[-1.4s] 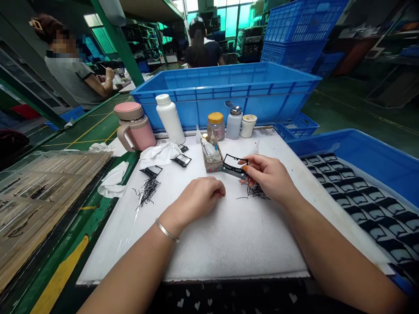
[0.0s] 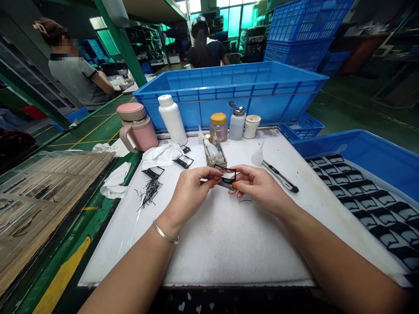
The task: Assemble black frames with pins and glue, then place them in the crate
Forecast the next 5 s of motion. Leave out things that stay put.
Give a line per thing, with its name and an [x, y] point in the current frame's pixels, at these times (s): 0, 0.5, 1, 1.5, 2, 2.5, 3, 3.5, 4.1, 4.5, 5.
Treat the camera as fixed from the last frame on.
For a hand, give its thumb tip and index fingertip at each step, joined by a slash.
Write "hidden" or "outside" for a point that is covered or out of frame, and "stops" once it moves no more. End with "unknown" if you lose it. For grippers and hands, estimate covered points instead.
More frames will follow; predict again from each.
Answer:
left hand: [217, 180]/[224, 174] [214, 178]/[221, 175] [220, 182]/[224, 182] [221, 181]/[224, 184] [222, 180]/[224, 183] [223, 180]/[225, 181] [222, 179]/[225, 180] [220, 175]/[221, 169] [220, 174]/[212, 161] stops

